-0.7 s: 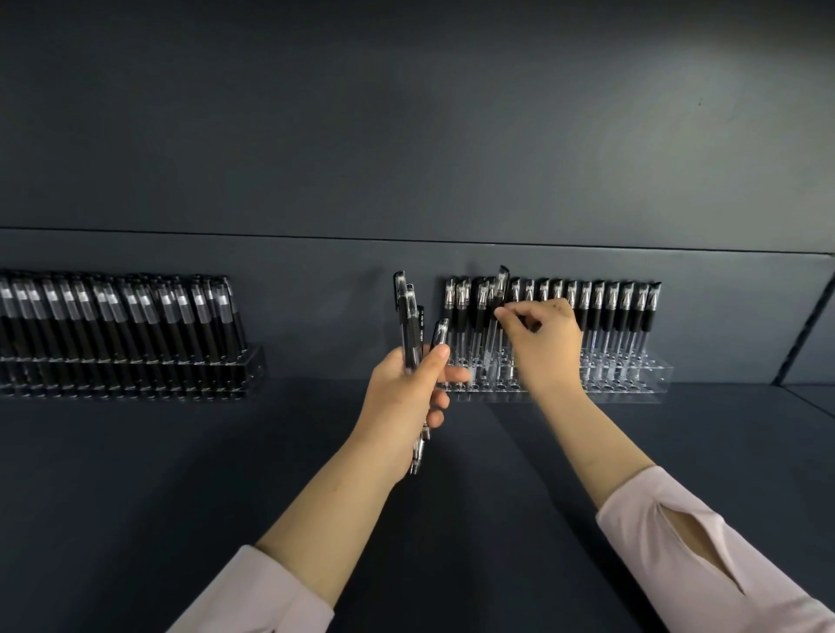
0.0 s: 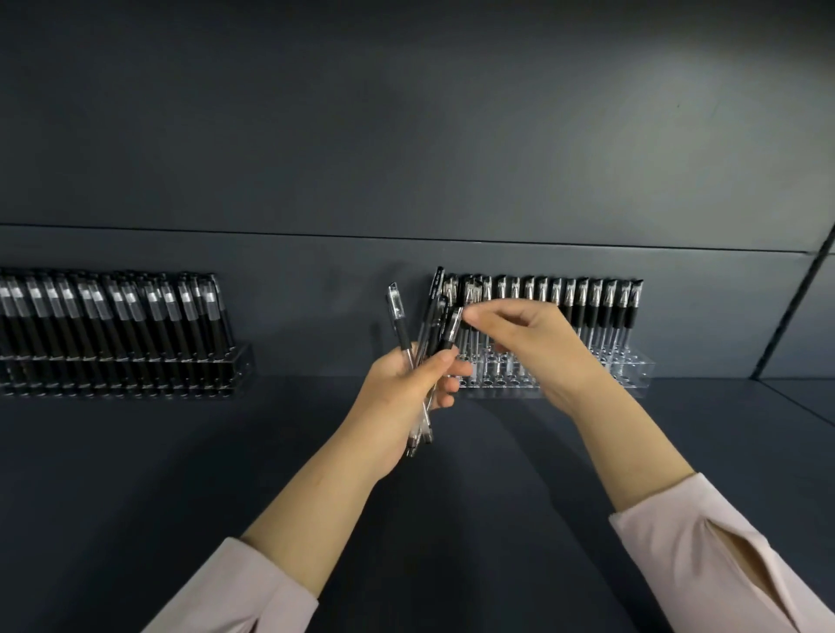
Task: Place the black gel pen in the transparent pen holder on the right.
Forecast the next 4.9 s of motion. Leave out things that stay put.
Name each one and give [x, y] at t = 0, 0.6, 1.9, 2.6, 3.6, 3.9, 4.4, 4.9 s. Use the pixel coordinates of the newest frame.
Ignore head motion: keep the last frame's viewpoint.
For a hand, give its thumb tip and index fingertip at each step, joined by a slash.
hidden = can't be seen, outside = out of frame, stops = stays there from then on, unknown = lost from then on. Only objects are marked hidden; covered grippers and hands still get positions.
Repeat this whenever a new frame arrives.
black gel pen: [442, 355] [542, 299] [497, 323] hidden hidden hidden hidden hidden
black gel pen: [428, 334] [417, 336] [427, 342] [453, 339] [544, 309] [530, 313] [518, 322] [511, 323]
black gel pen: [425, 326] [412, 336] [421, 338] [450, 331] [442, 335] stops
black gel pen: [407, 350] [393, 363] [402, 368] [414, 361] [414, 363] stops
left hand: [449, 351]/[457, 354] [424, 351]/[433, 351] [433, 358]/[444, 367] [450, 354]/[467, 359] [433, 348]/[455, 363] stops
right hand: [465, 312]/[459, 310] [558, 266]/[568, 270] [503, 303]/[502, 305] [483, 314]/[476, 312] [567, 281]/[570, 279] [538, 283]/[541, 276] [518, 293]/[525, 314] [514, 301]/[517, 313]

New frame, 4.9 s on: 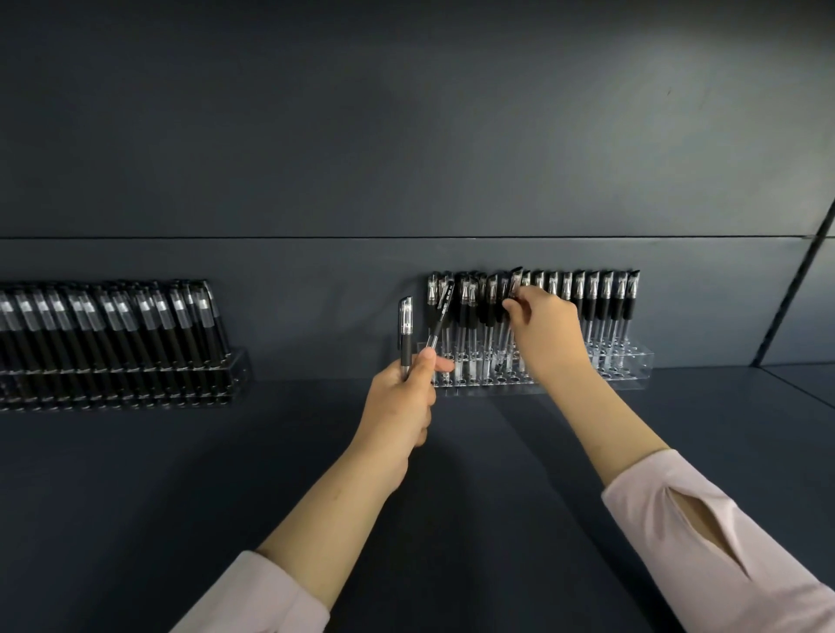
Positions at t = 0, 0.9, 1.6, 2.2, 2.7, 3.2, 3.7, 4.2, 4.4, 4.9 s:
black gel pen: [434, 334] [432, 335] [437, 335] [548, 295] [520, 326] [520, 324] [522, 325] hidden hidden hidden
black gel pen: [406, 367] [403, 367] [410, 367] [433, 371] [432, 372] [435, 375] [445, 372] [506, 323] [581, 295] [561, 305]
left hand: [426, 349]/[449, 366] [425, 349]/[446, 366] [433, 351]/[451, 368] [455, 342]/[467, 369] [441, 336]/[457, 373] [443, 338]/[454, 377] [442, 368]/[452, 374] [488, 347]/[499, 346] [503, 360]/[500, 336] [507, 385]/[501, 350]
right hand: [510, 296]/[513, 308] [507, 304]/[515, 315] [510, 311]/[512, 318] [558, 271]/[570, 273] [517, 302]/[525, 301] [518, 314]/[530, 331] [522, 304]/[523, 311] [505, 299]/[512, 301] [597, 259]/[606, 259] [568, 274]/[575, 271]

